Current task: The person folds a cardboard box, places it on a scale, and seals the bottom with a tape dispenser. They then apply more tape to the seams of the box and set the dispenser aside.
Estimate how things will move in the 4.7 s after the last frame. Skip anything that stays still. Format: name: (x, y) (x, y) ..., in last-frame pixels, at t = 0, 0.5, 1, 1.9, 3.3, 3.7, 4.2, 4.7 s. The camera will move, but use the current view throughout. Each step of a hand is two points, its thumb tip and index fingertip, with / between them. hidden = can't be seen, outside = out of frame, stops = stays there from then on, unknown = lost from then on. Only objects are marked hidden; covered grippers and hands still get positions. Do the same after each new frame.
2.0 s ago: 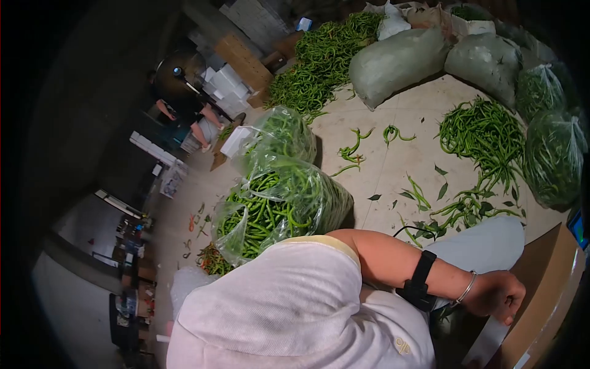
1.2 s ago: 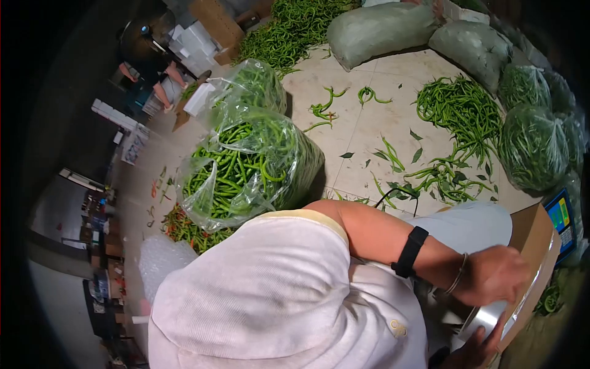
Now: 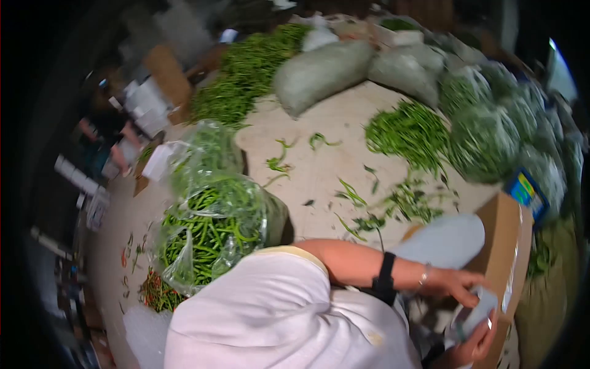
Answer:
clear packing tape roll: (474, 314) (489, 317) (476, 315) (483, 289) (489, 312) (490, 305) (486, 306) (485, 317)
yellow and black tape dispenser: hidden hidden hidden outside outside (472, 350) (462, 352) (451, 334)
left hand: (470, 310)/(491, 292) (469, 319)/(506, 300) (484, 304)/(498, 298) (508, 261)/(516, 265) (513, 290)/(516, 295) (516, 284)/(518, 290) (517, 282)/(514, 293) (516, 296)/(515, 306)
right hand: (485, 322)/(495, 312) (491, 319)/(501, 313) (476, 313)/(493, 307) (407, 367)/(402, 366) (451, 348)/(476, 359) (438, 331)/(475, 335) (428, 336)/(473, 328) (431, 331)/(482, 329)

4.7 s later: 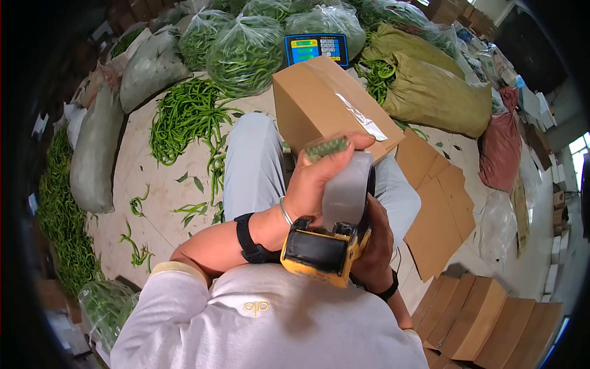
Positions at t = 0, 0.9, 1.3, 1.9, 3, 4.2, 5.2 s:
clear packing tape roll: (347, 189) hidden hidden hidden (362, 116) (353, 103) (342, 92)
yellow and black tape dispenser: (330, 242) (374, 209) (380, 207) (368, 202) (355, 87) (349, 81) (340, 73)
left hand: (347, 141)/(369, 144) (369, 171)/(371, 162) (368, 167)/(371, 157) (359, 171)/(360, 168) (287, 40)/(284, 45) (296, 64)/(293, 70) (303, 88)/(303, 92)
right hand: (321, 250)/(363, 196) (389, 225)/(398, 200) (369, 247)/(408, 195) (373, 228)/(391, 193) (360, 108)/(364, 74) (352, 98)/(359, 71) (344, 91)/(347, 63)

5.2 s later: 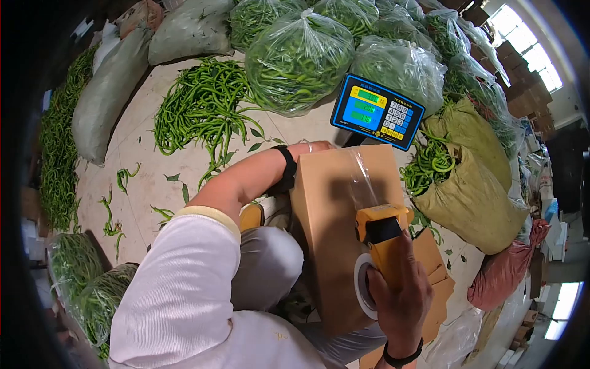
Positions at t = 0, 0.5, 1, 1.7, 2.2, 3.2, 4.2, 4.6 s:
clear packing tape roll: (368, 286) (361, 292) (366, 296) (386, 351) outside (360, 365) outside outside
yellow and black tape dispenser: (387, 244) (380, 250) (382, 254) (395, 307) outside (380, 345) outside outside
left hand: (339, 158)/(337, 160) (329, 129)/(332, 144) (356, 136)/(358, 129) (382, 180)/(395, 164) (377, 163)/(391, 149) (374, 295)/(393, 254) (400, 361)/(400, 348) outside
right hand: (372, 278)/(407, 234) (367, 284)/(403, 242) (371, 278)/(406, 242) (385, 330)/(412, 299) outside (361, 355)/(399, 344) outside outside

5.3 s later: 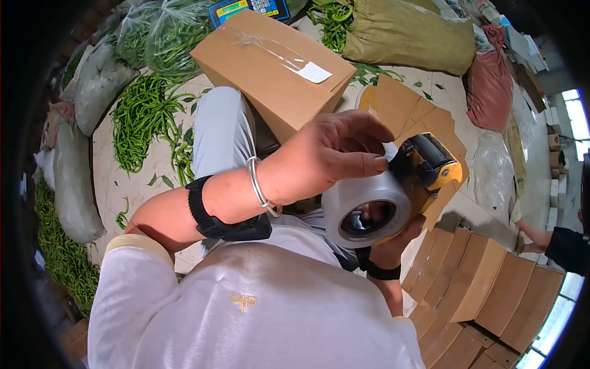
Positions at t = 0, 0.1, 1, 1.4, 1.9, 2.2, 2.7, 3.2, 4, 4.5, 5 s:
clear packing tape roll: (366, 208) (363, 208) (342, 206) (336, 192) (328, 173) (342, 158) (326, 99) hidden hidden (366, 149) (341, 155)
yellow and black tape dispenser: (422, 175) (422, 173) (389, 190) (367, 193) (346, 150) (351, 130) (324, 69) (363, 126) (382, 134) (393, 135) (365, 138)
left hand: (383, 164)/(392, 143) (387, 157)/(394, 143) (344, 150)/(350, 164) (337, 160)/(340, 164) (313, 95)/(313, 100) (242, 22)/(238, 28) (204, 12)/(202, 14) outside (359, 257)/(363, 250) (360, 259)/(363, 255) (349, 255)/(353, 250)
right hand: (431, 222)/(388, 191) (430, 218)/(386, 187) (355, 239)/(403, 188) (344, 232)/(386, 189) (339, 197)/(370, 146) (357, 177)/(370, 119) (338, 104)/(333, 52) (366, 160)/(378, 117) (374, 155)/(397, 128) (415, 162)/(408, 128) (382, 164)/(383, 129)

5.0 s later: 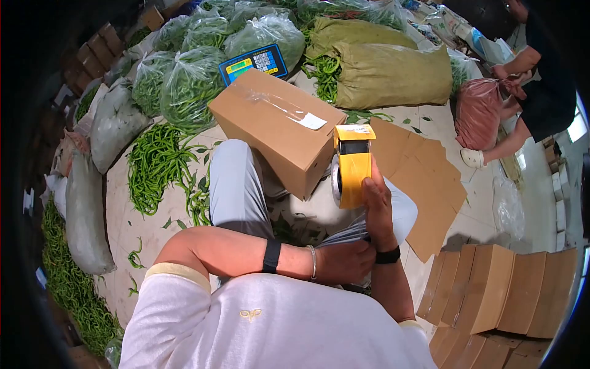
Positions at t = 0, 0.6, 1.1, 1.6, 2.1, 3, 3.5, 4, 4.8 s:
clear packing tape roll: (337, 180) (372, 171) (441, 179) (398, 186) (329, 133) (300, 123) (288, 120) (289, 116) (295, 114)
yellow and black tape dispenser: (354, 164) (395, 162) (459, 183) (426, 172) (338, 110) (283, 106) (290, 98) (297, 97) (304, 95)
clear tape strip with white end: (296, 114) (296, 114) (296, 114) (304, 117) (283, 103) (264, 91) (232, 85) (218, 84) (246, 113)
left hand: (356, 268)/(358, 263) (352, 255)/(364, 242) (356, 234)/(370, 219) (312, 125)/(308, 121) (289, 104)/(288, 109) (249, 83)/(254, 84) (206, 75)/(209, 76) (193, 77)/(195, 79) (229, 122)/(232, 123)
right hand: (369, 179)/(369, 157) (406, 173)/(404, 162) (465, 193)/(468, 185) (432, 194)/(434, 174) (360, 122)/(357, 100) (303, 109)/(302, 90) (304, 99)/(303, 86) (305, 96)/(310, 89) (300, 94)/(317, 89)

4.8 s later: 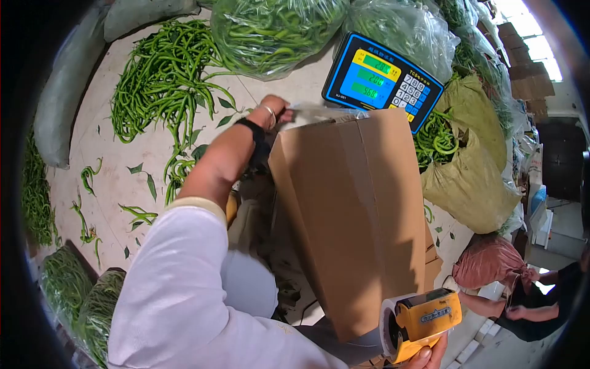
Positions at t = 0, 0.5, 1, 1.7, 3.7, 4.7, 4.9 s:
clear packing tape roll: (395, 327) (395, 326) (395, 323) (402, 319) (395, 355) (406, 354) (403, 361)
yellow and black tape dispenser: (426, 321) (433, 318) (441, 309) (449, 298) (424, 339) (429, 337) (420, 344)
brown cardboard box: (352, 217) (352, 217) (352, 217) (352, 217) (352, 217) (340, 214) (340, 235)
clear tape strip with white end: (318, 113) (286, 143) (265, 139) (256, 153) hidden hidden hidden
left hand: (288, 104)/(290, 108) (258, 149)/(260, 152) (221, 141)/(224, 145) (192, 139)/(194, 137) (135, 246)/(128, 231) (390, 148)/(376, 155) (393, 176)/(381, 162)
right hand: (424, 351)/(439, 327) (431, 346)/(442, 326) (434, 340)/(447, 323) (428, 337)/(447, 321) (436, 357)/(445, 332) (438, 352)/(447, 335) (434, 356)/(440, 340)

